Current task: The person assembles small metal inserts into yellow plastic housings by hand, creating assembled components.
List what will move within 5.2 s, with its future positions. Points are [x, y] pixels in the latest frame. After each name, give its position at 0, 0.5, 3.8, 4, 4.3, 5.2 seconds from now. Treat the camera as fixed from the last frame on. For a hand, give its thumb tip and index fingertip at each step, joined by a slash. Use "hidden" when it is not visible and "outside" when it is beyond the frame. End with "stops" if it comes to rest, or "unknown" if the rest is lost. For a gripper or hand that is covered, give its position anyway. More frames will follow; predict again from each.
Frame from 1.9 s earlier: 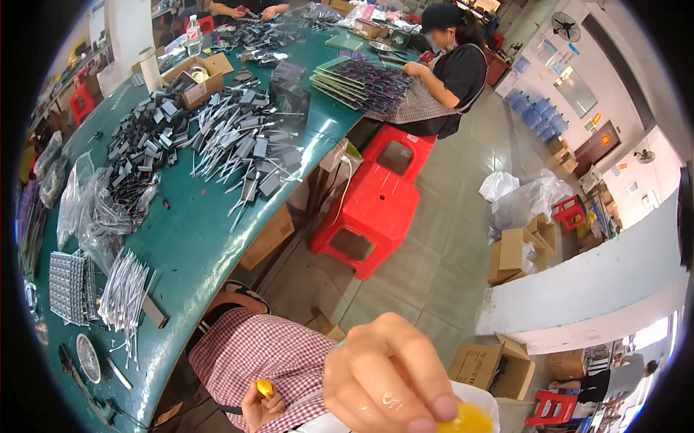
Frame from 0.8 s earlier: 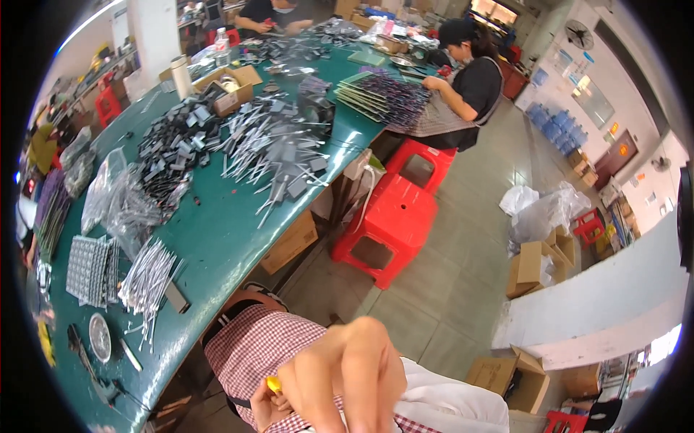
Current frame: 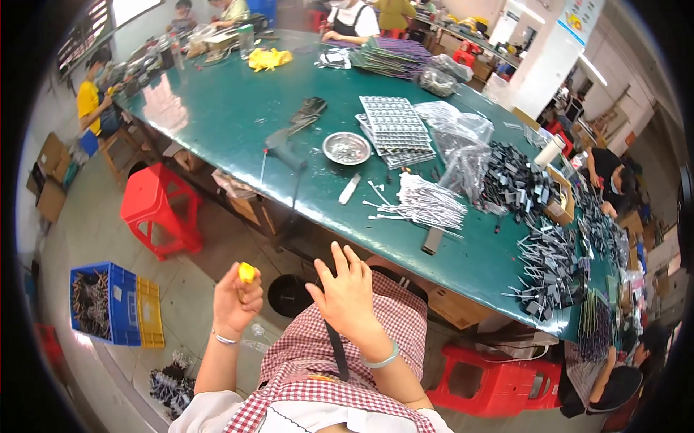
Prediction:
yellow fruit piece: [247, 273] [286, 302] outside outside [542, 399] [495, 395]
left hand: [234, 262]/[256, 272] [275, 288]/[293, 301] unknown
right hand: [321, 278]/[325, 268] [283, 314]/[276, 288] unknown

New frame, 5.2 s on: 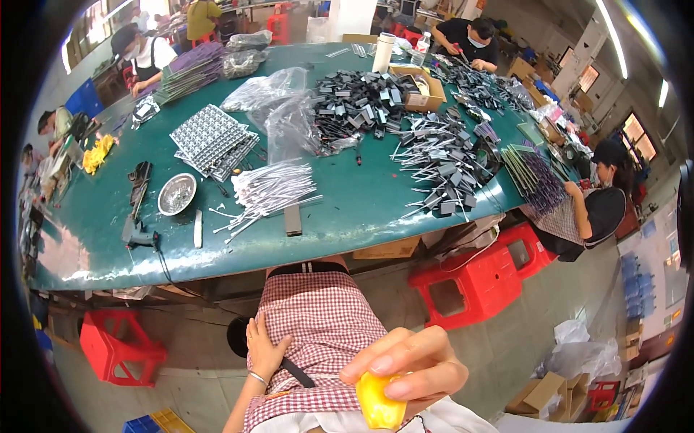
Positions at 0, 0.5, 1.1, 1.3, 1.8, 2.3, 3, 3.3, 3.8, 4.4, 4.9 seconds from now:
yellow fruit piece: [381, 401] [365, 406] [314, 389] [307, 381] [298, 387] [282, 234] [304, 398] [324, 402] [288, 245] [294, 381] [228, 408]
left hand: [290, 341]/[261, 316] [252, 334]/[234, 322] [289, 334]/[270, 314] stops
right hand: [379, 401]/[390, 385] [359, 421]/[371, 386] [305, 409]/[304, 351] [293, 399]/[289, 344] [297, 403]/[288, 351] [282, 253]/[294, 214] [317, 426]/[332, 384] [341, 410]/[354, 370] [287, 266]/[306, 236] [299, 395]/[318, 358] [239, 420]/[239, 384]

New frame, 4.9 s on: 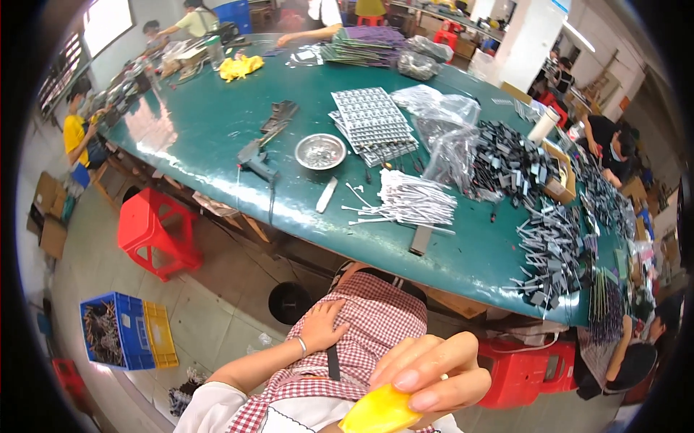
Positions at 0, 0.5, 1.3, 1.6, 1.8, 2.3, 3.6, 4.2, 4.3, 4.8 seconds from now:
yellow fruit piece: [381, 411] [348, 404] [361, 413] [366, 423] [373, 426] outside [398, 279] [378, 292] [376, 294] [368, 289]
left hand: [347, 327]/[342, 301] [349, 326]/[343, 302] [347, 327]/[342, 302] [347, 327]/[343, 302] [348, 328]/[343, 303] [347, 327]/[341, 303] [319, 274]/[322, 261] [349, 290]/[352, 284] [351, 293]/[354, 285] [346, 295]/[345, 281]
right hand: [382, 423]/[420, 394] [350, 413]/[390, 381] [367, 415]/[387, 392] [391, 432]/[398, 416] outside outside [389, 291]/[420, 274] [373, 295]/[396, 286] [373, 296]/[393, 287] [372, 290]/[383, 281]

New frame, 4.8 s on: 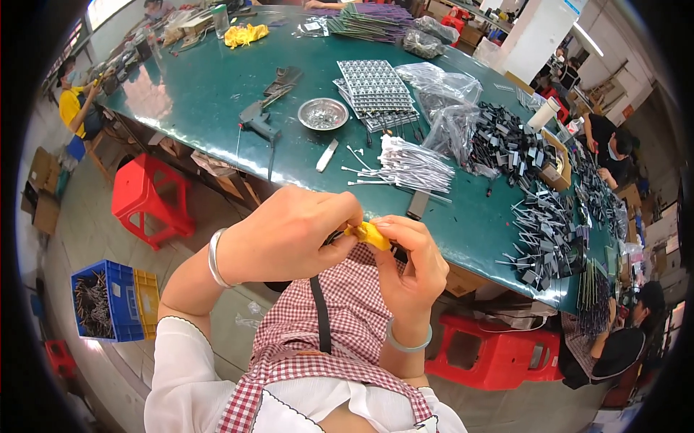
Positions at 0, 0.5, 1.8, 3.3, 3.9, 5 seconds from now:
yellow fruit piece: [371, 235] [354, 237] [258, 263] [312, 187] hidden hidden
left hand: [349, 240]/[350, 224] [337, 243]/[333, 230] [239, 266]/[254, 260] [194, 194]/[191, 189] [282, 283]/[283, 269] [310, 284]/[326, 266]
right hand: [374, 239]/[387, 227] [360, 242]/[361, 228] [261, 262]/[261, 253] [311, 198]/[327, 169] [441, 431]/[421, 415] [360, 404]/[355, 398]

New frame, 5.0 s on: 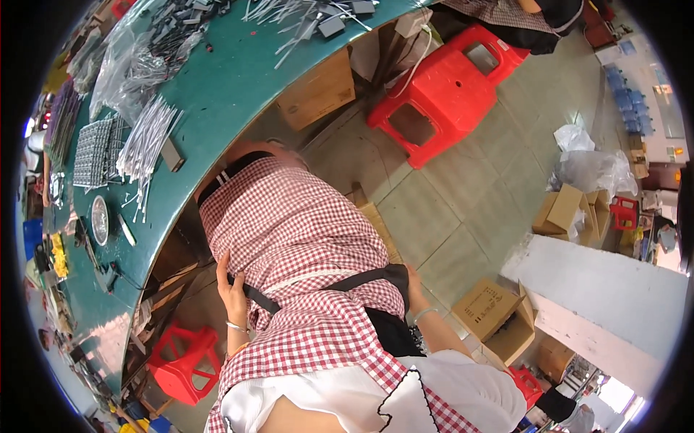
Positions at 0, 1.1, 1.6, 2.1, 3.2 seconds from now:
left hand: [240, 277]/[228, 255] [244, 315]/[227, 306] [283, 335]/[277, 329] [299, 361]/[295, 358] [274, 341]/[273, 332]
right hand: [405, 263]/[400, 261] [327, 239]/[334, 241] [275, 302]/[267, 294] [278, 332]/[270, 330] [268, 324]/[258, 327]

